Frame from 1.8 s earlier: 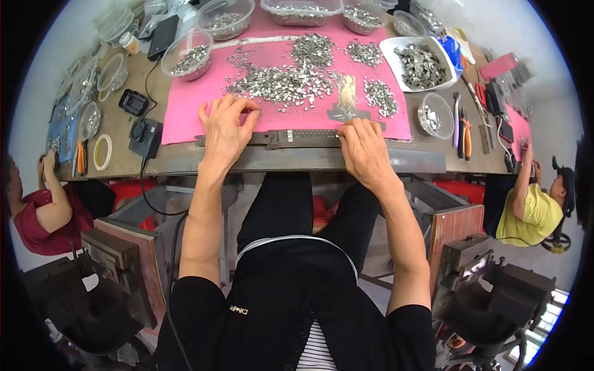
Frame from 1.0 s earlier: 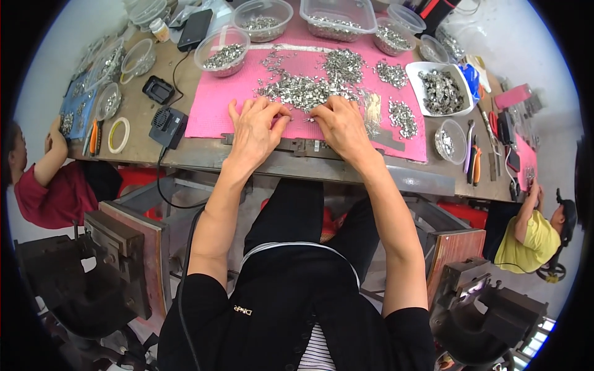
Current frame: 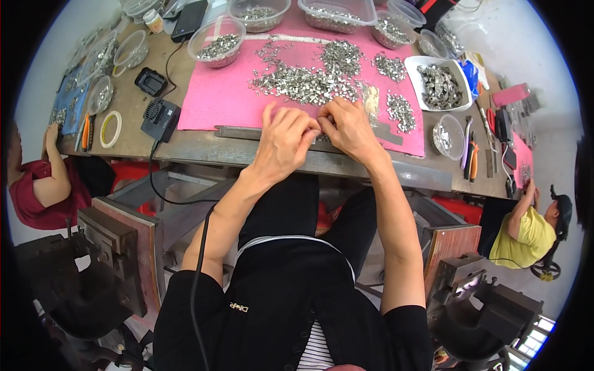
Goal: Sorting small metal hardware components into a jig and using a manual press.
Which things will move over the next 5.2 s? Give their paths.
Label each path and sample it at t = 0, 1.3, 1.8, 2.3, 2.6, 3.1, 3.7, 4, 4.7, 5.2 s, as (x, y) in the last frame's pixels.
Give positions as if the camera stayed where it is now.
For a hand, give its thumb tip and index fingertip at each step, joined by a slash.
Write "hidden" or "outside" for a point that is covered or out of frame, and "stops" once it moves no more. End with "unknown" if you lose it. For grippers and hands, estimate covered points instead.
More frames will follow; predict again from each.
left hand: (313, 131)/(311, 127) (283, 124)/(283, 109) (279, 104)/(278, 99) (280, 103)/(279, 99) (301, 117)/(301, 114) (327, 141)/(327, 136) (283, 108)/(284, 104) (277, 106)/(277, 102) (282, 105)/(280, 100) (286, 107)/(281, 103)
right hand: (322, 118)/(325, 116) (334, 133)/(333, 127) (293, 102)/(298, 98) (320, 113)/(322, 112) (344, 122)/(346, 121) (345, 124)/(348, 123) (340, 145)/(343, 141) (341, 146)/(340, 140) (294, 101)/(300, 99) (329, 120)/(334, 120)

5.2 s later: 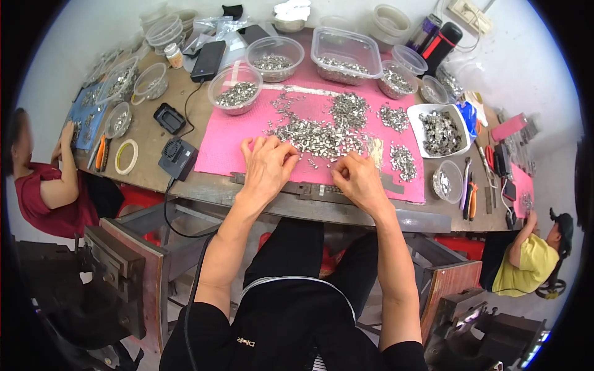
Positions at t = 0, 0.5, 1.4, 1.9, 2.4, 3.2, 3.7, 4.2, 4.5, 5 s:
long slotted steel jig: (309, 191) (309, 191) (309, 191) (309, 191) (319, 193) stops
left hand: (296, 157)/(292, 153) (293, 160)/(292, 158) (339, 194)/(339, 189) (340, 191)/(342, 184) (306, 197)/(297, 184) (309, 190)/(299, 181) (320, 186)/(320, 166) (327, 168)/(321, 140) (322, 192)/(323, 171) (319, 169)/(320, 163)
right hand: (335, 171)/(340, 171) (335, 175)/(338, 175) (349, 197)/(354, 192) (367, 190)/(369, 186) (361, 207)/(373, 194) (364, 198)/(373, 192) (352, 169)/(353, 160) (337, 167)/(330, 149) (345, 180)/(339, 169) (353, 169)/(350, 162)

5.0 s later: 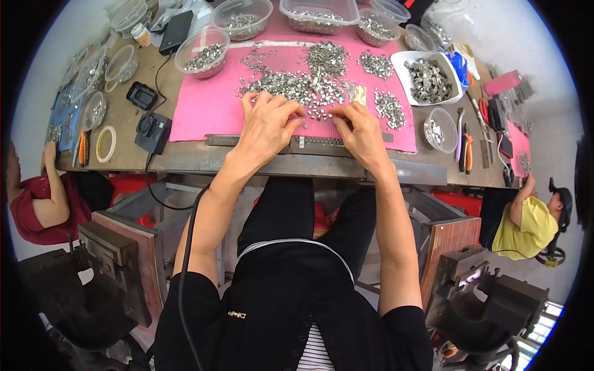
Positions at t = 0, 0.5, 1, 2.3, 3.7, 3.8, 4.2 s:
left hand: (299, 121)/(299, 115) (301, 122)/(302, 117) (302, 125)/(304, 122) (307, 140)/(305, 135) (315, 134)/(308, 123) (307, 122)/(300, 114) (306, 113)/(302, 107)
right hand: (336, 119)/(332, 112) (330, 118)/(333, 113) (330, 117)/(332, 113) (322, 122)/(325, 119) (329, 120)/(334, 120) (328, 127)/(333, 126) (332, 121)/(337, 120)

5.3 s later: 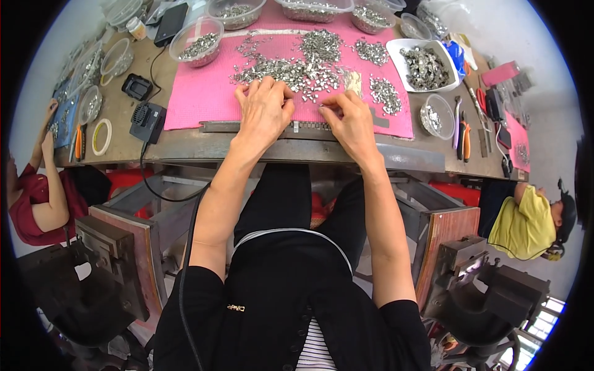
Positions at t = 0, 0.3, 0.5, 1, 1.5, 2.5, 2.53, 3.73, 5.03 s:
left hand: (289, 100)/(287, 94) (301, 112)/(299, 106) (312, 128)/(312, 121) (315, 129)/(317, 121) (299, 104)/(298, 100) (302, 106)/(300, 102) (302, 106)/(300, 102) (320, 122)/(318, 117) (283, 104)/(278, 100)
right hand: (323, 108)/(327, 104) (327, 117)/(330, 115) (330, 122)/(331, 120) (334, 115)/(336, 111) (323, 139)/(327, 130) (329, 102)/(324, 96) (326, 99)/(321, 92) (326, 107)/(330, 103) (333, 98)/(331, 93)

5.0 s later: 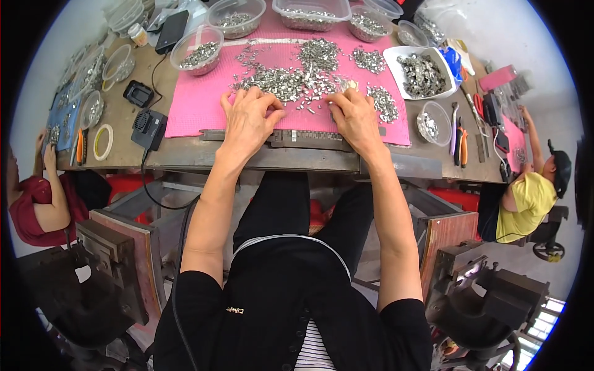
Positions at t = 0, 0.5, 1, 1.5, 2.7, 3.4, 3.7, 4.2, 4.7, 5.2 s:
long slotted steel jig: (296, 139) (296, 139) (296, 139) (296, 139) (319, 141) (310, 144) stops
left hand: (282, 113)/(277, 109) (289, 116)/(289, 113) (329, 138)/(333, 130) (302, 129)/(305, 122) (326, 149)/(330, 131) (321, 152)/(329, 135) (319, 151)/(326, 137) (320, 153)/(327, 141) (319, 151)/(325, 138) (327, 66)/(325, 57)
right hand: (331, 106)/(329, 102) (340, 114)/(341, 109) (345, 128)/(348, 124) (339, 135)/(342, 133) (359, 146)/(359, 143) (415, 85)/(421, 81) (416, 81)/(418, 79) (380, 71)/(381, 69) (378, 70)/(380, 69) (371, 99)/(371, 95)

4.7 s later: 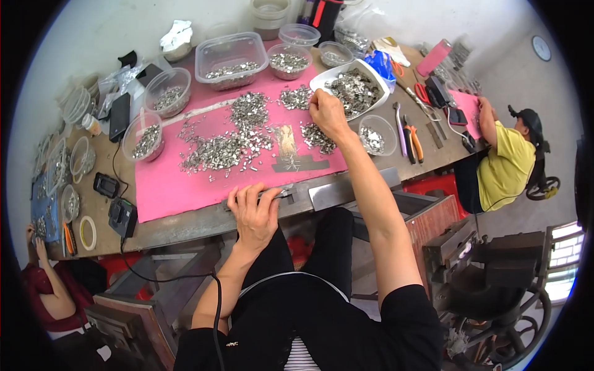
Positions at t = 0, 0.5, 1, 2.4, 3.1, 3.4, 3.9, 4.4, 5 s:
left hand: (275, 200)/(276, 188) (262, 116)/(258, 108) (263, 114)/(261, 111) (239, 164)/(240, 160) (255, 169)/(249, 167) (255, 169)/(251, 167) (266, 185)/(265, 182) (274, 191)/(273, 187) (271, 193)/(270, 188)
right hand: (312, 102)/(314, 100) (308, 136)/(308, 133) (291, 185)/(290, 182) (260, 168)/(262, 165) (276, 171)/(275, 164) (285, 183)/(286, 178) (287, 189)/(287, 184) (287, 192)/(289, 186) (288, 193)/(286, 190)

